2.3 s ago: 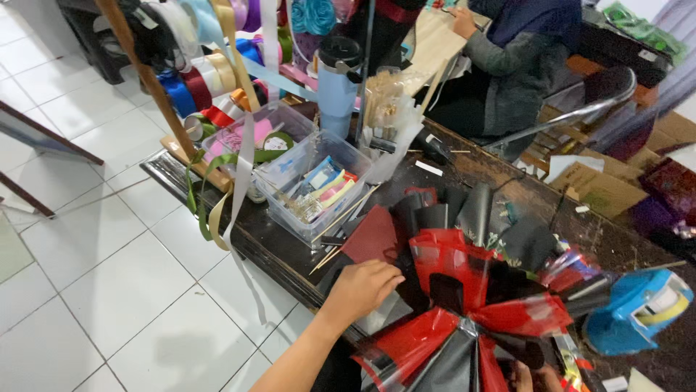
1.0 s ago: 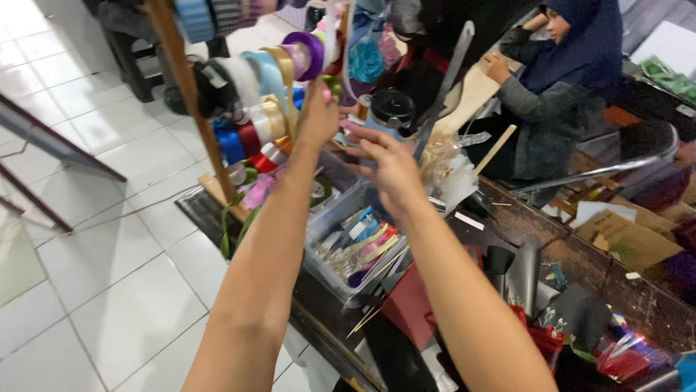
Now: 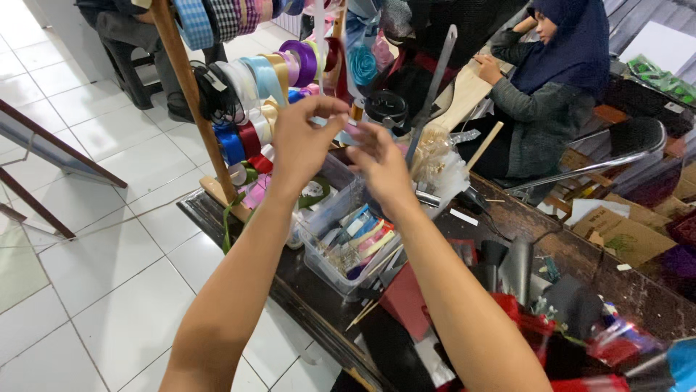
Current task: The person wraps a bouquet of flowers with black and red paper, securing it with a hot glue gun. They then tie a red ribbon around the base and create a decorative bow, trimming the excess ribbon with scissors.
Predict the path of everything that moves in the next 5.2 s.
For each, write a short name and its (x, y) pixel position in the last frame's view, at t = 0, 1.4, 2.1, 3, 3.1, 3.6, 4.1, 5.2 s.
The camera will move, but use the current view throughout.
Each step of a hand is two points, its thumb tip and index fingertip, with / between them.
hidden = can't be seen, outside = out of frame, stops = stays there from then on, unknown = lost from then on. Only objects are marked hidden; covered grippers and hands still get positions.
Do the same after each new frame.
bouquet wrapped in black and red paper: (555, 343) (555, 343) (555, 343) (555, 343) (555, 343) (555, 343) (555, 343) outside
dark red satin ribbon: (339, 103) (414, 333) (454, 361) outside outside outside outside outside
left hand: (348, 118)/(348, 108) (445, 387)/(448, 375) (309, 233)/(308, 224) (440, 384)/(433, 387) (433, 366)/(424, 357) outside outside outside
right hand: (347, 149)/(359, 124) outside/(443, 367) outside outside outside outside outside outside/(584, 389)

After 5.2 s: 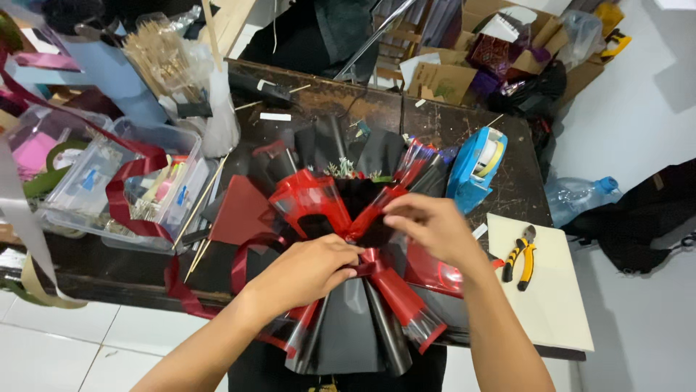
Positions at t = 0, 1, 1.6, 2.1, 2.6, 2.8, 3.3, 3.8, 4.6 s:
dark red satin ribbon: (368, 261) (347, 260) (350, 250) (329, 261) (329, 264) (332, 261) (328, 262) (328, 265) (342, 230)
blue tape dispenser: (476, 169) (476, 169) (476, 169) (484, 148) (506, 148) (514, 138) (514, 147) stops
blue-purple hot glue gun: hidden (442, 152) (442, 152) (442, 152) (442, 152) (442, 152) (428, 147) (444, 127) (620, 73)
left hand: (353, 272)/(354, 269) (343, 262)/(346, 260) (341, 258)/(343, 253) (334, 277)/(338, 265) (333, 279)/(337, 270) (335, 279)/(340, 269) (334, 279)/(337, 270) (334, 282)/(341, 272) (355, 248)/(357, 240)
right hand: (389, 220)/(385, 209) (401, 257)/(400, 248) (479, 250)/(478, 255) (449, 171)/(471, 159) (493, 176)/(532, 161) (491, 162)/(529, 141) (433, 157)/(429, 143) (445, 140)/(448, 143) (569, 102)/(585, 79)

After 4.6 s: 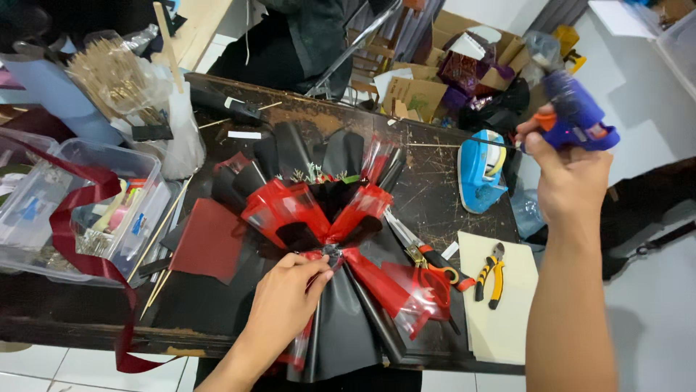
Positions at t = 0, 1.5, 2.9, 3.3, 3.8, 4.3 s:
dark red satin ribbon: (313, 257) (311, 269) (291, 276) (302, 280) (324, 293) (321, 224)
blue-purple hot glue gun: (573, 113) (378, 219) (493, 166) (449, 198) stops
left hand: (327, 276)/(329, 266) (300, 276)/(308, 274) (284, 280)/(288, 280) (290, 287)/(292, 292) (312, 288)/(310, 298) (314, 226)/(307, 226)
right hand: (530, 134)/(543, 113) (368, 231)/(381, 229) (480, 174)/(472, 183) (457, 198)/(455, 207) (337, 289)/(337, 288) (335, 222)/(342, 224)

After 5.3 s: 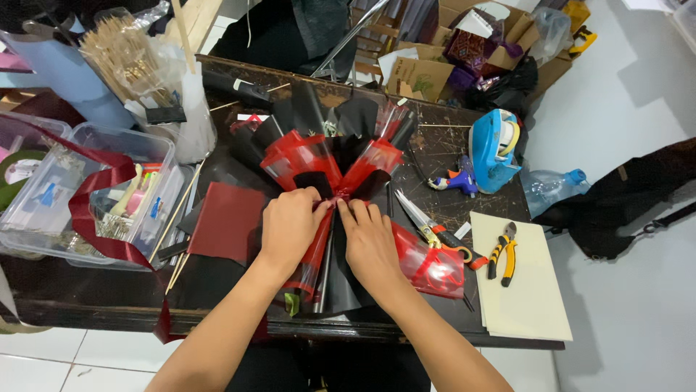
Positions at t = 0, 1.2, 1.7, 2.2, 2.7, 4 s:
bouquet wrapped in black and red paper: (338, 194) (338, 195) (336, 194) (334, 196) (334, 198) (379, 200)
dark red satin ribbon: (336, 200) (335, 199) (332, 200) (331, 202) (330, 207) (314, 300)
left hand: (324, 205)/(317, 203) (322, 206)/(315, 204) (325, 206)/(317, 204) (323, 207)/(317, 207) (317, 214)/(318, 212) (371, 251)/(360, 248)
right hand: (353, 229)/(339, 203) (368, 199)/(374, 198) (335, 200)/(356, 201) (324, 201)/(353, 199) (333, 203)/(357, 203) (413, 257)/(417, 239)

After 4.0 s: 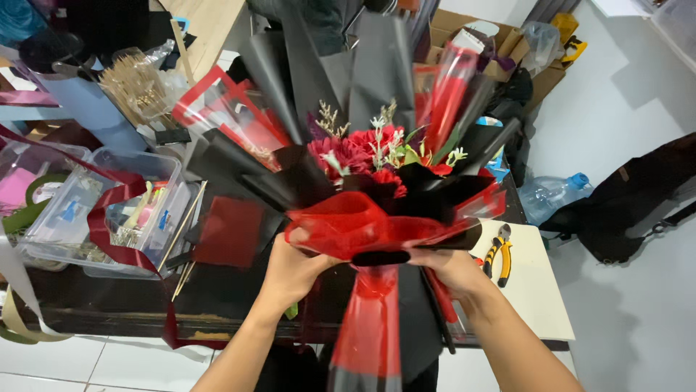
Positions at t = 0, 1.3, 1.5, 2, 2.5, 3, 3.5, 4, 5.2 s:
bouquet wrapped in black and red paper: (364, 201) (350, 199) (342, 198) (315, 205) (312, 212) (296, 209) (265, 212) (302, 221) (330, 216)
dark red satin ribbon: (308, 299) (341, 257) (341, 249) (303, 246) (291, 265) (295, 242) (384, 256) (391, 280) (423, 268)
left hand: (357, 249)/(346, 245) (332, 256)/(331, 226) (346, 250)/(335, 226) (306, 248)/(296, 231) (291, 264)/(285, 247) (286, 241)/(278, 240) (242, 243)/(240, 246) (289, 250)/(279, 253) (315, 222)/(322, 228)
right hand: (404, 257)/(409, 241) (360, 245)/(372, 211) (345, 247)/(360, 215) (387, 221)/(384, 227) (336, 230)/(324, 230) (331, 247)/(329, 250) (488, 271)/(493, 283) (456, 277)/(456, 253) (507, 290)/(491, 311)

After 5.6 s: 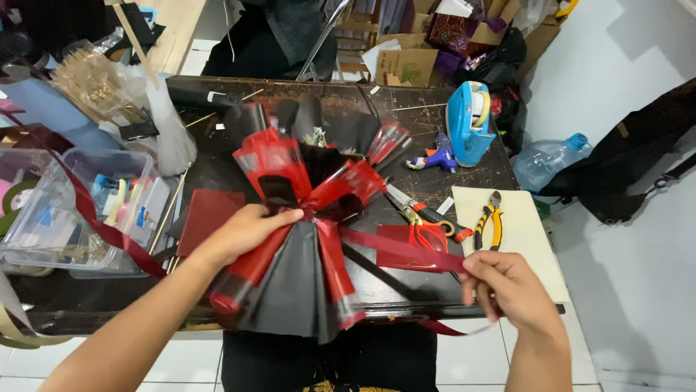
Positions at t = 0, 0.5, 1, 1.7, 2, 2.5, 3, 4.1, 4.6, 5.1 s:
bouquet wrapped in black and red paper: (307, 207) (315, 208) (307, 213) (314, 207) (311, 206) (314, 206) (305, 179) stops
dark red satin ribbon: (397, 247) (368, 232) (292, 251) (306, 228) (302, 228) (305, 224) (307, 222) (322, 202) stops
blue-purple hot glue gun: (437, 157) (437, 157) (437, 157) (437, 157) (437, 157) (437, 157) (443, 151) (469, 140) (381, 179) (372, 182)
left hand: (299, 214)/(295, 223) (355, 275)/(323, 228) (310, 219)/(304, 225) (304, 222)/(302, 224) (284, 225)/(292, 222) (291, 222)/(299, 216) (304, 223)/(305, 221) (309, 213)/(321, 202) (321, 208)/(327, 204) (321, 207)/(326, 204)
right hand: (466, 262)/(462, 284) (387, 239)/(377, 250) (349, 309)/(345, 313) (341, 239)/(334, 232) (343, 240)/(332, 229) (371, 236)/(364, 228) (432, 151)/(453, 164) (457, 155)/(461, 140) (377, 196)/(387, 192) (369, 197)/(388, 193)

